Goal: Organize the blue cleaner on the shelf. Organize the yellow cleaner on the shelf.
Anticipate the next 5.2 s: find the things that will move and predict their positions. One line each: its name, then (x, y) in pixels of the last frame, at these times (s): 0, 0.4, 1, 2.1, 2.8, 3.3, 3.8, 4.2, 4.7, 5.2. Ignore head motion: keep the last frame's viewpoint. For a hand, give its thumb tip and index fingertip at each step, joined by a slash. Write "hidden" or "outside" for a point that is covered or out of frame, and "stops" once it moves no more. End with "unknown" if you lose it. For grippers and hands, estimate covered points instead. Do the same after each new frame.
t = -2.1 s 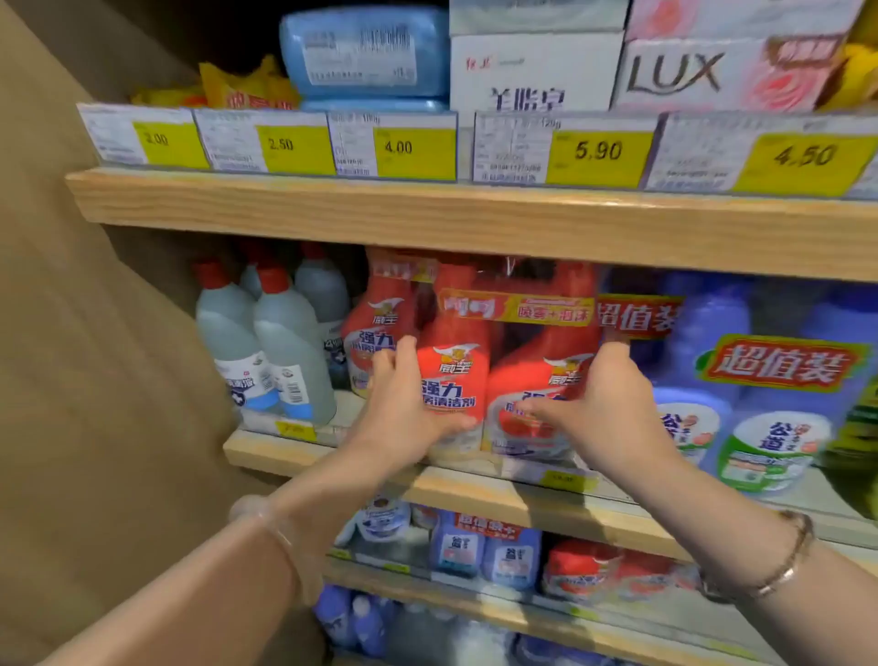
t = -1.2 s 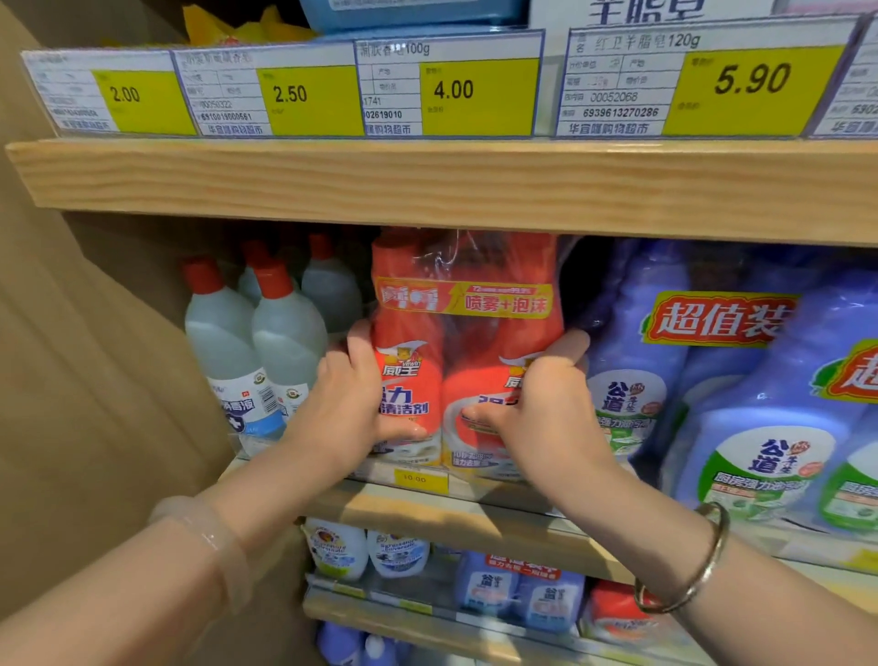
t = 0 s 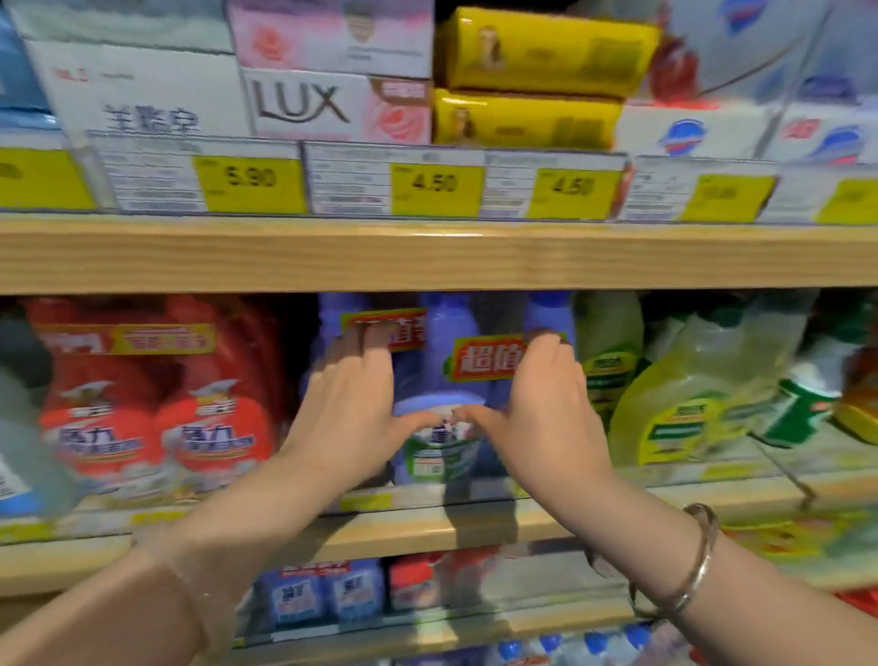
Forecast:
blue spray cleaner twin pack: (480, 384) (489, 382) (460, 375) (393, 383) (376, 393) stops
yellow spray cleaner twin pack: (700, 384) (700, 384) (700, 384) (700, 384) (700, 384) (700, 384) (701, 382) (669, 379) (605, 379) (596, 379)
left hand: (441, 410)/(375, 355) (478, 414)/(404, 352) (452, 423)/(390, 377) (374, 438)/(304, 368) (520, 384)/(456, 348) (712, 416)/(648, 385) (695, 428)/(642, 409) (664, 436)/(599, 368) (579, 437)/(549, 362) (558, 426)/(528, 369)
right hand: (455, 402)/(520, 351) (525, 417)/(576, 379) (484, 406)/(536, 362) (409, 429)/(467, 382) (506, 369)/(588, 370) (735, 393)/(799, 358) (732, 404)/(755, 348) (703, 403)/(757, 385) (642, 403)/(704, 393) (626, 398)/(667, 360)

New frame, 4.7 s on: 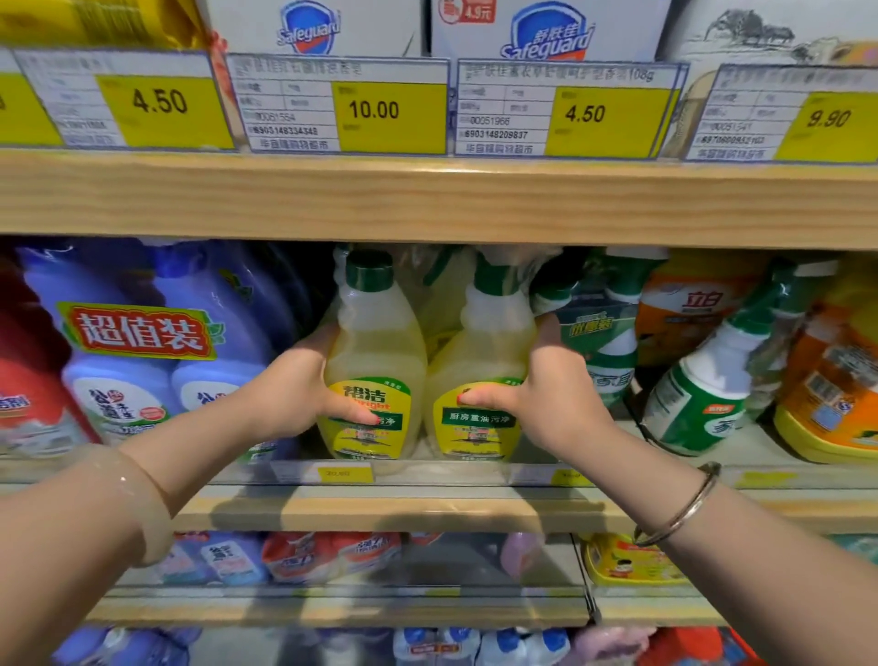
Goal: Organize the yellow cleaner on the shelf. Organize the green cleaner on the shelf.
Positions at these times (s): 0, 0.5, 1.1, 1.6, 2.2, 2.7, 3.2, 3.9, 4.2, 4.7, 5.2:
yellow spray cleaner twin pack: (428, 360) (419, 360) (406, 361) stops
green and white cleaner twin pack: (724, 368) (724, 368) (724, 368) (724, 368) (724, 368) (743, 355) (681, 371) (611, 368) (609, 368) (607, 365) (608, 381)
left hand: (380, 423)/(372, 338) (366, 409)/(331, 343) (344, 368)/(275, 349) (716, 377)/(650, 305) (766, 430)/(702, 361) (729, 416)/(677, 358) (678, 452)/(634, 363) (589, 441)/(557, 401) (617, 448)/(555, 370) (600, 437)/(552, 344) (598, 447)/(569, 403)
right hand: (457, 390)/(531, 382) (439, 382)/(505, 342) (478, 376)/(561, 368) (730, 364)/(816, 337) (780, 417)/(854, 383) (748, 425)/(792, 366) (704, 430)/(740, 385) (626, 430)/(638, 353) (622, 433)/(642, 359) (619, 436)/(638, 363) (679, 456)/(699, 390)

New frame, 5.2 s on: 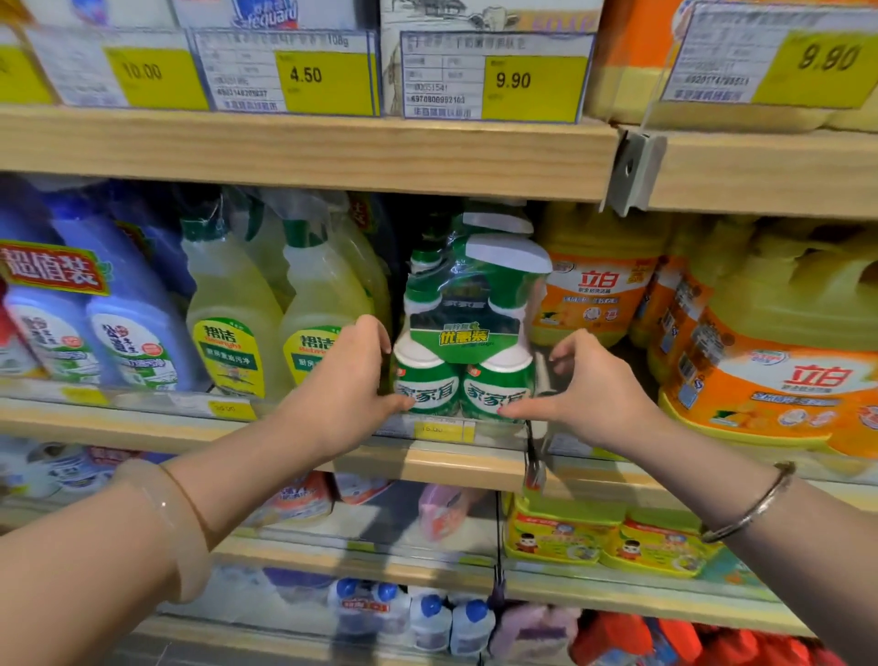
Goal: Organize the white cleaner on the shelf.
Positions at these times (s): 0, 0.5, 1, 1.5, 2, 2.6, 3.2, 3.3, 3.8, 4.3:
white and orange spray bottle: (359, 488) (359, 488) (359, 488) (359, 488) (359, 488) (359, 488) (355, 463) (358, 457) (366, 456) (371, 484)
pink cleaner twin pack: (444, 509) (444, 509) (444, 509) (444, 509) (444, 509) (444, 509) (433, 505) (433, 506) (399, 548) (399, 548)
left hand: (422, 392)/(392, 348) (320, 511)/(307, 469) (350, 541)/(338, 513) (340, 516)/(326, 505) (318, 525)/(304, 512) (379, 532)/(363, 510) (375, 466)/(341, 430) (374, 464)/(334, 427) (392, 473)/(356, 438) (383, 498)/(364, 469)
right hand: (493, 406)/(545, 354) (390, 503)/(431, 493) (388, 546)/(422, 540) (343, 521)/(369, 495) (337, 516)/(361, 487) (383, 531)/(411, 529) (410, 496)/(461, 481) (411, 497)/(460, 481) (378, 508)/(397, 510) (364, 512)/(402, 462)

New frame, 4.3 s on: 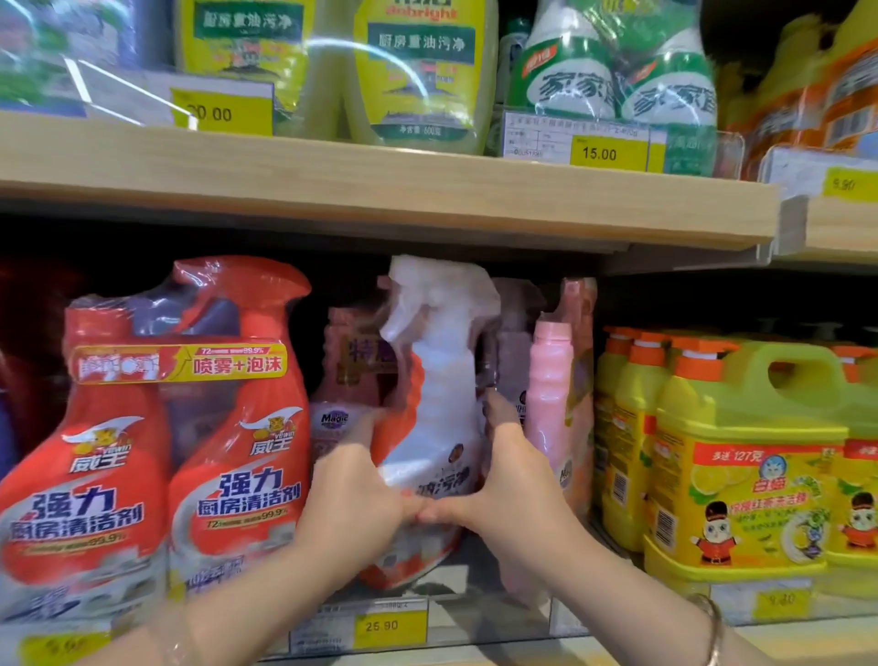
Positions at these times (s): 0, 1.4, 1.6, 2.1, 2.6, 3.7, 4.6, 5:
white and orange spray bottle: (428, 433) (801, 455) (754, 425) (620, 411) (581, 448) (567, 449) (574, 437) (574, 437)
pink cleaner twin pack: (560, 412) (560, 412) (560, 412) (560, 412) (560, 412) (560, 412) (482, 419) (425, 431)
left hand: (436, 497)/(395, 445) (748, 614)/(733, 439) (729, 556)/(689, 386) (606, 506)/(595, 387) (581, 524)/(556, 429) (581, 522)/(535, 429) (466, 452)/(464, 436) (408, 484)/(392, 437)
right hand: (409, 514)/(466, 414) outside/(759, 459) (751, 595)/(747, 427) (618, 510)/(642, 406) (606, 538)/(582, 464) (570, 519)/(603, 440) (436, 423)/(461, 375) (393, 423)/(428, 448)

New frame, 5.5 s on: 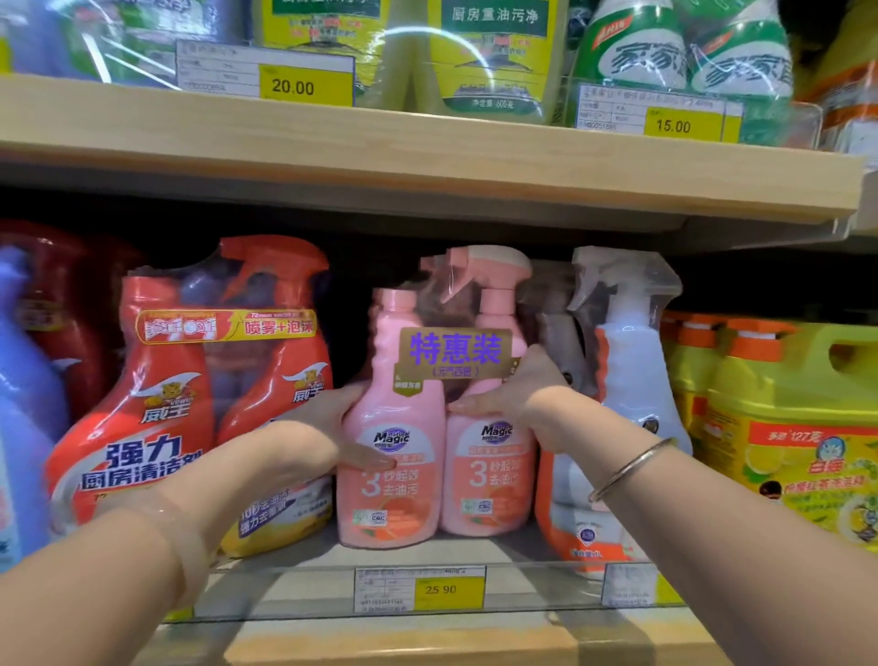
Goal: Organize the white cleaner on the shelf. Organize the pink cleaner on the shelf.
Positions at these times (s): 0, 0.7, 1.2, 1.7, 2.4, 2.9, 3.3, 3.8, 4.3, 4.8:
white and orange spray bottle: (624, 412) (624, 412) (624, 412) (624, 412) (620, 426) (596, 419) (592, 415) (587, 412) (599, 404) (599, 404)
pink cleaner twin pack: (446, 401) (437, 386) (435, 386) (432, 388) stops
left hand: (390, 468)/(395, 402) (397, 437)/(377, 395) (390, 435)/(370, 389) (400, 424)/(366, 368) (627, 502)/(565, 436) (584, 490)/(556, 401) unknown
right hand: (451, 403)/(506, 363) (450, 395)/(474, 393) (451, 386)/(480, 353) (452, 381)/(494, 353) (631, 450)/(686, 395) (588, 479)/(633, 413) unknown

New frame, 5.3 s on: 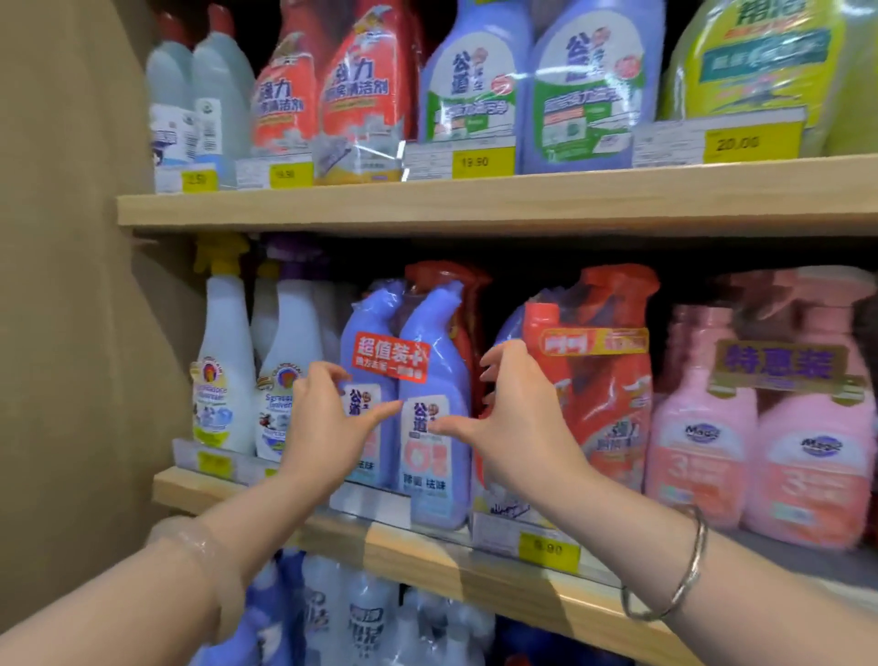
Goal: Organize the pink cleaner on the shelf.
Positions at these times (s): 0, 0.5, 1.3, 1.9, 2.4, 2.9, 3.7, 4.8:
blue toilet cleaner twin pack: (402, 405) (401, 405) (403, 402) (400, 396) (400, 396) (400, 396) (400, 396) (460, 407)
red kitchen cleaner twin pack: (583, 405) (583, 405) (583, 405) (583, 405) (580, 407) (740, 417) (863, 450) (863, 450)
left hand: (399, 401)/(348, 372) (380, 412)/(341, 364) (390, 423)/(361, 384) (520, 404)/(481, 353) (548, 469)/(509, 420) (690, 486)/(645, 444) (627, 396)/(584, 325) (437, 418)/(405, 398)
right hand: (423, 418)/(482, 369) (394, 402)/(446, 336) (404, 408)/(444, 370) (550, 372)/(609, 336) (581, 390)/(646, 345) (745, 380)/(834, 328) (677, 347)/(817, 280) (483, 407)/(515, 381)

